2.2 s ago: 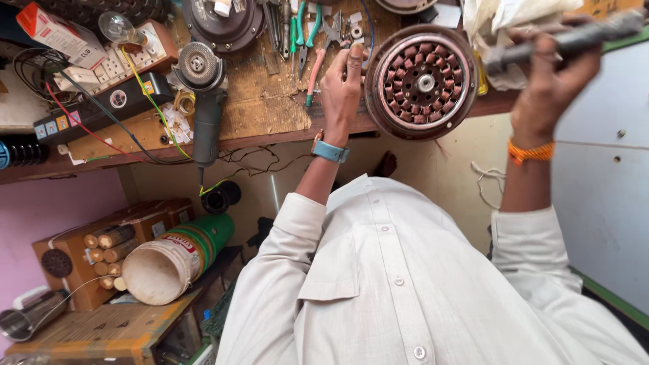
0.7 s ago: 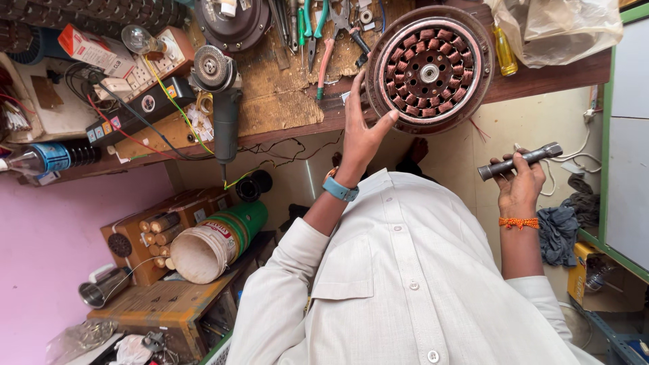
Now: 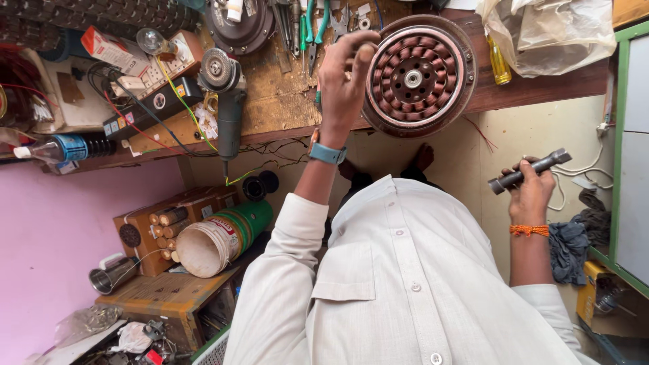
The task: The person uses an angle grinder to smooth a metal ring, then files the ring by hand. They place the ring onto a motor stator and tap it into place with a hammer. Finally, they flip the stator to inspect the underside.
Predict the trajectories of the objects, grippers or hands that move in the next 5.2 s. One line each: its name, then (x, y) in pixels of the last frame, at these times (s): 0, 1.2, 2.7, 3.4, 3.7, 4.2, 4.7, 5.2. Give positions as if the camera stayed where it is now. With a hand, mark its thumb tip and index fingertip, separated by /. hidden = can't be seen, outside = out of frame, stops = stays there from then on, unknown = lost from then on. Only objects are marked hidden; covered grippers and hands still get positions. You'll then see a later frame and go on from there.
motor stator in round housing: (414, 78) (426, 74) (405, 76) (404, 68) (402, 75) (399, 75) (399, 75) (406, 71)
large steel bolt used as hammer: (529, 171) hidden hidden (525, 82) (548, 83) (522, 121) (504, 119) (529, 123)
left hand: (371, 55)/(372, 41) (395, 134)/(395, 64) (416, 143)/(460, 43) (409, 129)/(455, 40) (412, 124)/(441, 30) (379, 140)/(462, 71) (415, 109)/(446, 21) (389, 128)/(462, 58)
right hand: (522, 160)/(525, 156) (467, 104)/(486, 51) (433, 78)/(467, 38) (485, 92)/(504, 81) (501, 98)/(529, 83) (492, 128)/(512, 119) (473, 123)/(499, 113) (482, 117)/(512, 108)

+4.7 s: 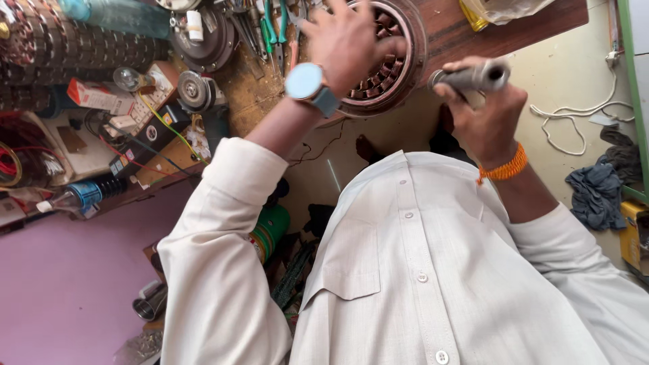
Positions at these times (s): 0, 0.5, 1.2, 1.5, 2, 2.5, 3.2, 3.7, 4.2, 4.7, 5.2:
motor stator in round housing: (367, 56) (374, 50) (364, 50) (364, 50) (364, 50) (364, 50) (378, 45) (384, 45) (385, 45) (388, 36) (392, 30)
copper-coloured metal ring: (365, 55) (369, 50) (277, 98) (345, 140) (438, 74) (384, 50) (382, 44) (388, 44) (388, 43) (391, 34) (393, 27)
large steel bolt used as hammer: (469, 78) (492, 77) (468, 58) hidden hidden hidden hidden outside (473, 36) (424, 87) outside
left hand: (388, 86)/outside (367, 112)/(421, 24) (275, 179)/(233, 46) (298, 180)/(304, 75) (403, 139)/(396, 49) (352, 75)/(318, 50) (331, 65)/(321, 48) (349, 72)/(329, 49) (351, 69)/(325, 47) (355, 60)/(329, 40) (387, 68)/(343, 53)
right hand: (439, 89)/(463, 73) (444, 81)/(472, 65) (453, 67)/(475, 58) (441, 26)/(440, 17) (471, 58)/(471, 39) (433, 29)/(434, 7) (448, 23)/(461, 9) (502, 19)/outside (429, 49)/(448, 22) (400, 99)/(405, 82) (325, 39)/(326, 17)

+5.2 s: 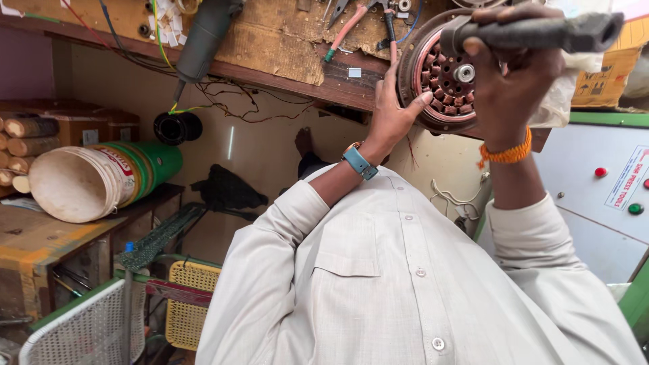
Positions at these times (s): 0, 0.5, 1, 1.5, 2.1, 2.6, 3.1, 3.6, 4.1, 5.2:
motor stator in round housing: (459, 73) (468, 73) (461, 72) (455, 71) (439, 67) (445, 70) (455, 72) (455, 73) (447, 72) (462, 73)
copper-coloured metal ring: (458, 71) (467, 72) (459, 71) (449, 69) (434, 65) (441, 69) (452, 73) (452, 72) (444, 72) (442, 81)
large steel bolt used as hammer: (532, 34) (534, 121) (536, 168) (519, 153) (523, 152) (526, 154) (549, 148) (500, 144) (482, 128) (478, 109)
left hand: (430, 98)/(400, 56) (430, 86)/(407, 53) (443, 29)/outside (424, 95)/(415, 26) (385, 24)/(378, 19) (406, 33)/(395, 18) (413, 85)/(408, 39) (429, 35)/(407, 35) (419, 55)/(413, 45) (436, 138)/(484, 16)

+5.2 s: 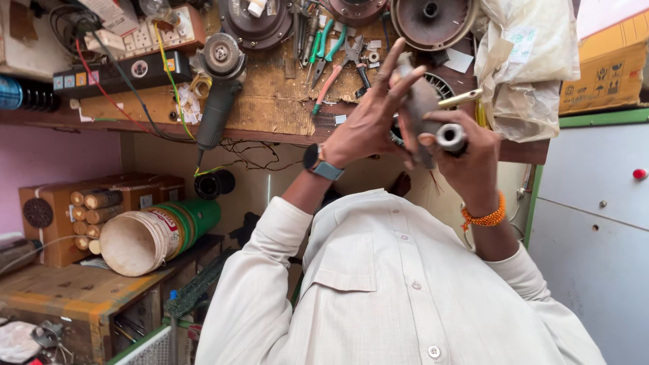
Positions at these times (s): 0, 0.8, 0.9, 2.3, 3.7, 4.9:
motor stator in round housing: (418, 112) (435, 111) (427, 112) (454, 116) (439, 114) (435, 117)
copper-coloured metal ring: (405, 120) (419, 117) (411, 119) (441, 121) (440, 115) (434, 116)
large steel bolt used as hammer: (444, 138) (566, 78) (532, 86) (462, 128) hidden hidden
left hand: (415, 169)/(419, 66) (406, 165)/(425, 78) (406, 164)/(425, 79) (430, 159)/(465, 78) (407, 140)/(380, 81) (399, 133)/(394, 93)
right hand: (438, 136)/(448, 124) (622, 94)/outside (607, 92)/(642, 71) (464, 119)/(483, 92) (517, 112)/(499, 99) (485, 193)/(469, 170)

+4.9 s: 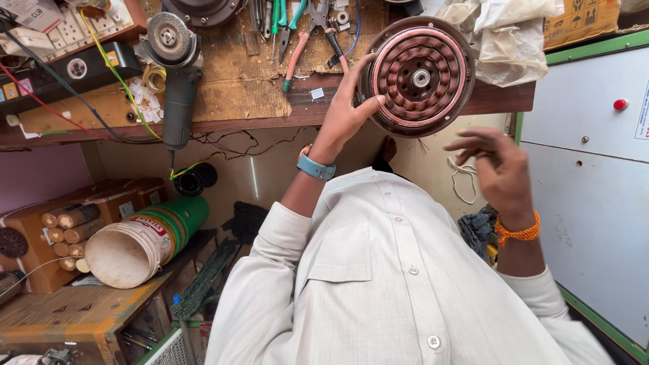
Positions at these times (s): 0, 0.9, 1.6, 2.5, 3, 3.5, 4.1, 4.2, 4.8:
dark round motor cover: outside outside outside (458, 116) (430, 85) (427, 67) (423, 70) stops
left hand: (382, 101)/(371, 55) (386, 103)/(360, 61) (303, 170)/(302, 163) (441, 145)/(437, 96) (386, 100)/(371, 78) (382, 107)/(352, 77) (378, 107)/(354, 85) (374, 103)/(354, 83) (367, 95)/(336, 71)
right hand: (481, 153)/(463, 132) (510, 118)/(501, 103) (383, 1)/outside (575, 39)/(569, 21) (501, 50)/(504, 28) (460, 39)/(466, 30) (457, 44)/(461, 33) (455, 42)/(460, 31) (464, 39)/(471, 29)

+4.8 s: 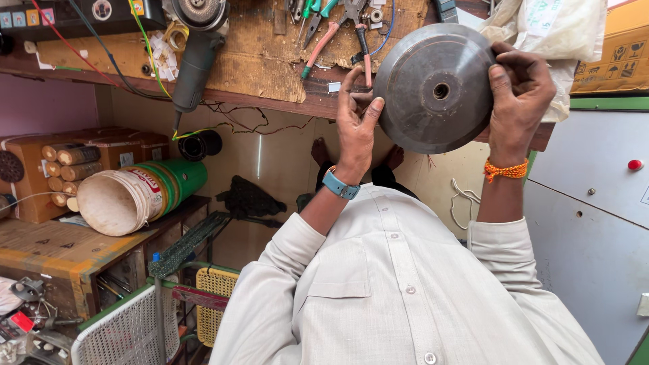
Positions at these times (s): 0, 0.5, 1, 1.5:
right hand: (491, 65)/(501, 57) (496, 65)/(505, 52) (431, 74)/(453, 24) (457, 21)/(466, 14)

